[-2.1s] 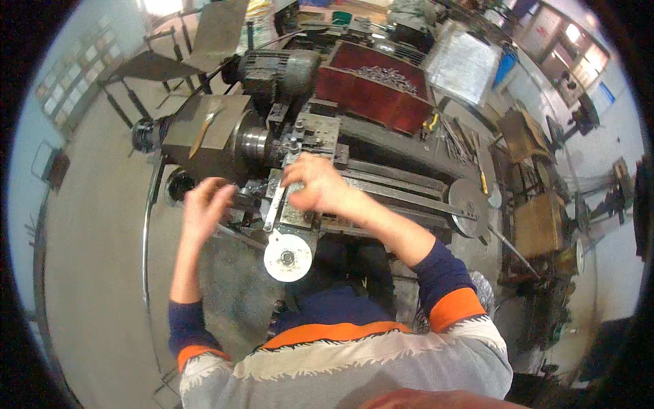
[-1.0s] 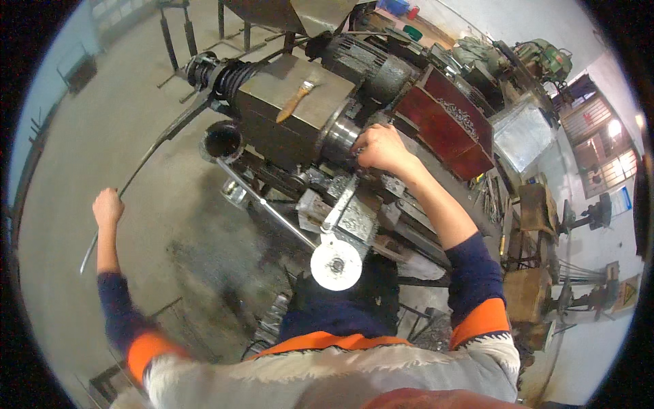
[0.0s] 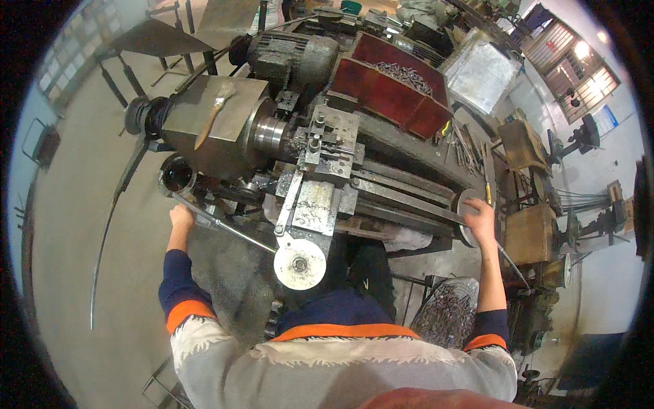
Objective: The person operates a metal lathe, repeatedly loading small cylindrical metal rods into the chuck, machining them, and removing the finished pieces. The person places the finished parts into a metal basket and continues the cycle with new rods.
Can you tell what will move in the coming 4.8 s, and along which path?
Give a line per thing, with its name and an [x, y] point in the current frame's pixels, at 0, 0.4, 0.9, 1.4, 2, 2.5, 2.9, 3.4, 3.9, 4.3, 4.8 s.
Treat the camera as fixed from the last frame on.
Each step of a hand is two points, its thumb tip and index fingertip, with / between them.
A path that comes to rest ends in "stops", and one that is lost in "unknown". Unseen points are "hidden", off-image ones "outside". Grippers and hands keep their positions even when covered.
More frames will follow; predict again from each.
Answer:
steel feed lever with white disc: [230, 229] [230, 229] [237, 233] [237, 232] [229, 230] [222, 252] [218, 278] [221, 269] [220, 281] [227, 279] [227, 279]
steel feed lever with gray disc: [512, 266] [502, 252] [487, 273] [485, 285] [482, 277] [499, 268] [484, 282] [482, 284] [500, 264] [506, 271] [505, 272]
lathe tool carriage: [329, 143] [329, 143] [326, 142] [326, 143] [322, 143] [326, 151] [323, 159] [326, 156] [330, 158] [324, 164] [324, 164]
left hand: [190, 214]/[187, 210] [180, 204]/[178, 203] [192, 187]/[192, 190] [192, 189]/[191, 190] [186, 192]/[187, 199] [162, 233]/[161, 235] [163, 275]/[160, 274] [162, 261]/[158, 260] [162, 280]/[163, 284] [185, 220]/[176, 215] [202, 214]/[199, 210]
right hand: [466, 217]/[466, 202] [498, 261]/[504, 249] [485, 291]/[489, 288] [482, 300]/[485, 303] [479, 292]/[485, 287] [497, 271]/[501, 273] [482, 295]/[485, 298] [478, 297]/[481, 301] [502, 269]/[505, 272] [488, 279]/[501, 270] [490, 266]/[494, 260]

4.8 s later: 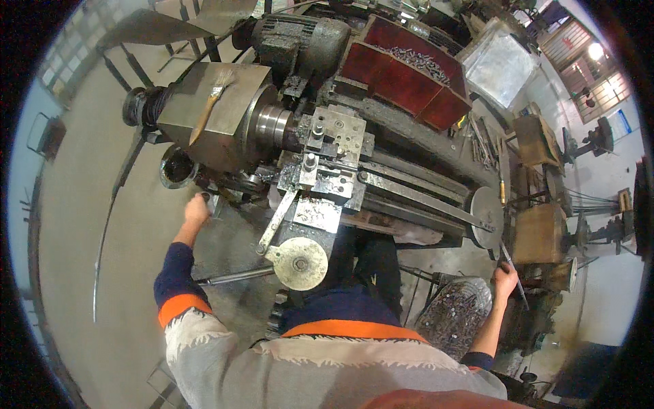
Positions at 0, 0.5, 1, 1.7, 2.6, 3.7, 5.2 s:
long curved steel clamping lever: [110, 206] [110, 206] [129, 238] [108, 217] stops
steel feed lever with gray disc: [513, 272] [517, 283] [517, 283] [517, 283] [517, 283] hidden [490, 274]
small cylindrical metal rod: hidden hidden hidden [282, 144] [291, 129] hidden hidden
left hand: [203, 206]/[199, 202] [138, 199]/[131, 195] [139, 255]/[131, 264] [267, 149]/[288, 162] [131, 246]/[123, 236] [162, 201]/[157, 194] [154, 251]/[154, 248]
right hand: [498, 264]/[502, 259] [367, 137]/[354, 119] [289, 135]/[293, 126] [303, 179]/[286, 156] [301, 133]/[299, 127] [343, 130]/[333, 114] [484, 288]/[487, 287]

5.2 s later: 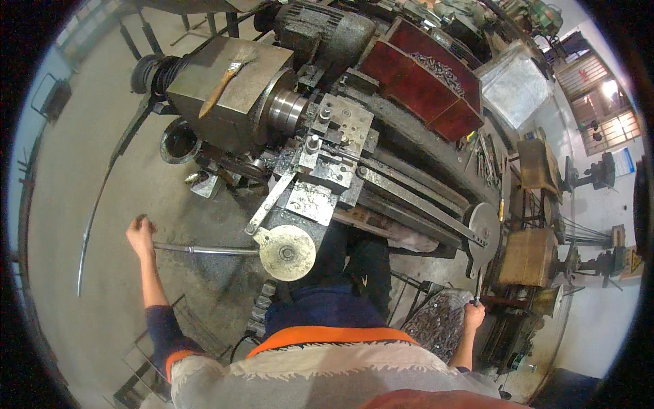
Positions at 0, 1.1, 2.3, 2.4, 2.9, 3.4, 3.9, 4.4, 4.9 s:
long curved steel clamping lever: [106, 177] [106, 177] [106, 177] [106, 177] [106, 177] [106, 177] [111, 195] [127, 195] [127, 195]
steel feed lever with white disc: [207, 249] [225, 206] [221, 200] stops
steel feed lever with gray disc: [478, 292] [488, 289] [505, 287] stops
lathe tool carriage: [334, 143] [340, 127] stops
small cylindrical metal rod: hidden hidden hidden hidden hidden hidden hidden [334, 159] [386, 215]
left hand: [145, 218]/[146, 215] [178, 154]/[177, 155] [169, 150]/[172, 154] [168, 165]/[169, 170] [209, 175]/[204, 176] [189, 188]/[186, 179] [116, 216]/[107, 220] [216, 199]/[215, 183] [380, 221]/[390, 206]
right hand: [470, 306]/[473, 306] [486, 295]/[489, 298] [490, 282]/[504, 277] [478, 287]/[494, 281] [457, 282]/[461, 274] [433, 176]/[429, 149] [297, 129]/[299, 118] [357, 203]/[340, 170] [398, 262]/[380, 225]

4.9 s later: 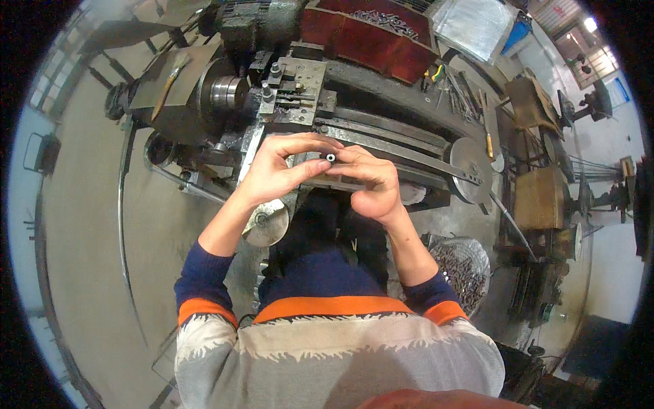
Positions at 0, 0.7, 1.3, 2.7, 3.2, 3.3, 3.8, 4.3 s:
long curved steel clamping lever: [121, 204] [121, 204] [121, 204] [121, 204] [121, 204] [121, 204] [121, 204] [108, 216]
small cylindrical metal rod: [331, 158] [353, 97] hidden hidden hidden hidden hidden hidden
small cylindrical metal rod: hidden hidden hidden [364, 145] [279, 136] [266, 134] [249, 99] hidden
left hand: [327, 165]/[335, 150] [259, 157]/[265, 147] [213, 165]/[210, 160] [335, 150]/[327, 138] [277, 142]/[280, 141] [264, 140]/[268, 141] [114, 226]/[106, 216] [107, 245]/[103, 241]
right hand: [352, 202]/[331, 171] [368, 131]/[358, 109] [424, 188]/[427, 167] [381, 193]/[367, 155] [308, 158]/[285, 147] [298, 153]/[273, 144] [264, 104]/[255, 98] [269, 106]/[260, 99]

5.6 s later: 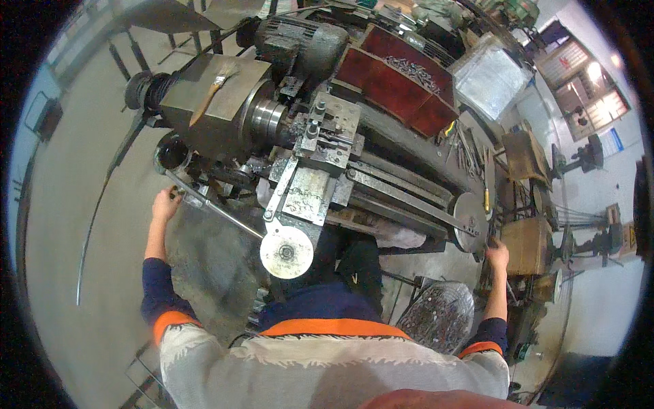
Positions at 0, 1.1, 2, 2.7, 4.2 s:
steel feed lever with white disc: [219, 211] [228, 214] [206, 249] [207, 251] [215, 261]
steel feed lever with gray disc: [493, 247] [475, 284] [485, 276] [473, 285] [499, 280]
lathe tool carriage: [329, 133] [328, 132] [325, 143] [324, 145] [325, 159]
left hand: [177, 196]/[174, 189] [186, 165]/[184, 167] [147, 234]/[144, 233] [149, 241]/[147, 236] [204, 196]/[200, 196]
right hand: [489, 248]/[493, 240] [471, 296]/[474, 299] [483, 280]/[487, 285] [467, 297]/[471, 303] [465, 273]/[469, 267]

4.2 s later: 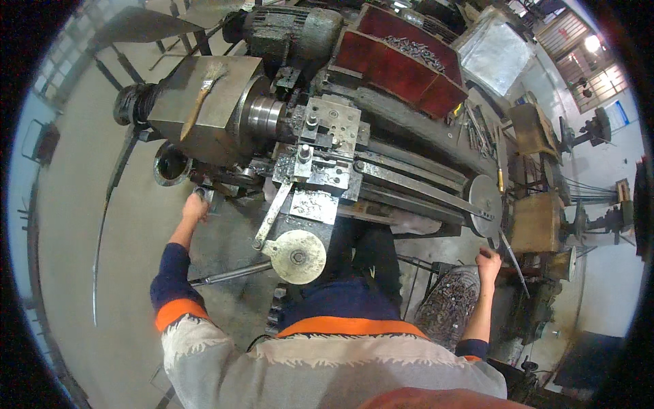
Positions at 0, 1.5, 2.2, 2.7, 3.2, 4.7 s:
long curved steel clamping lever: [106, 204] [106, 204] [106, 204] [106, 204] [122, 232] [102, 215]
small cylindrical metal rod: hidden [256, 138] [270, 136] [285, 121] hidden hidden
left hand: [206, 203]/[203, 203] [240, 139]/[259, 149] [270, 137]/[270, 151] [116, 245]/[108, 240] [119, 263]/[114, 258] [166, 259]/[162, 253]
right hand: [481, 256]/[484, 249] [295, 175]/[271, 151] [296, 162]/[277, 150] [295, 123]/[291, 119] [290, 125]/[289, 121] [506, 250]/[510, 246]

